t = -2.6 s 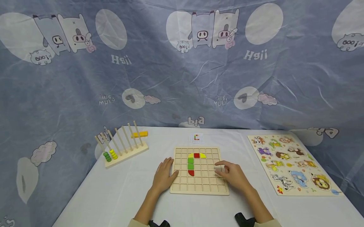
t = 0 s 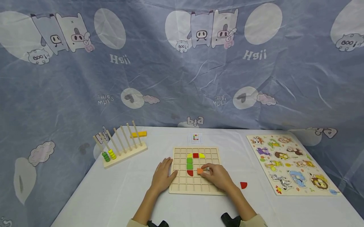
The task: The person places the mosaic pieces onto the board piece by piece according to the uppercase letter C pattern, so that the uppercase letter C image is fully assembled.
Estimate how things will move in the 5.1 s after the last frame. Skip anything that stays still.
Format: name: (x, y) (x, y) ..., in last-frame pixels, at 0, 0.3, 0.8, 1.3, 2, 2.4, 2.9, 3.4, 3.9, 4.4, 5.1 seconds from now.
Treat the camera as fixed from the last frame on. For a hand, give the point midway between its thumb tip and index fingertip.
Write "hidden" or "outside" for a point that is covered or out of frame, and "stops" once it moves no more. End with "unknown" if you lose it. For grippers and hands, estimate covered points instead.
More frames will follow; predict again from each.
red quarter-circle mosaic piece: (243, 185) (243, 185) (243, 185) (243, 185) (243, 185) (243, 185) (243, 184) (235, 181) (221, 178) (208, 171) (204, 172)
right hand: (205, 172) (203, 173) (202, 174) (203, 173) (230, 177) (243, 183) (245, 184) (237, 183) (223, 179) (210, 173) (206, 174)

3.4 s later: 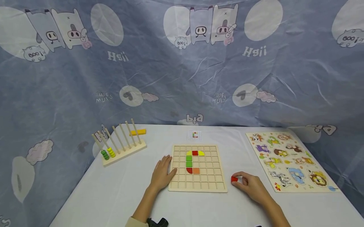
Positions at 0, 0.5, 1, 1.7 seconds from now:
red quarter-circle mosaic piece: (234, 179) (220, 176) (207, 169) (203, 170)
right hand: (236, 180) (222, 177) (210, 170) (206, 172)

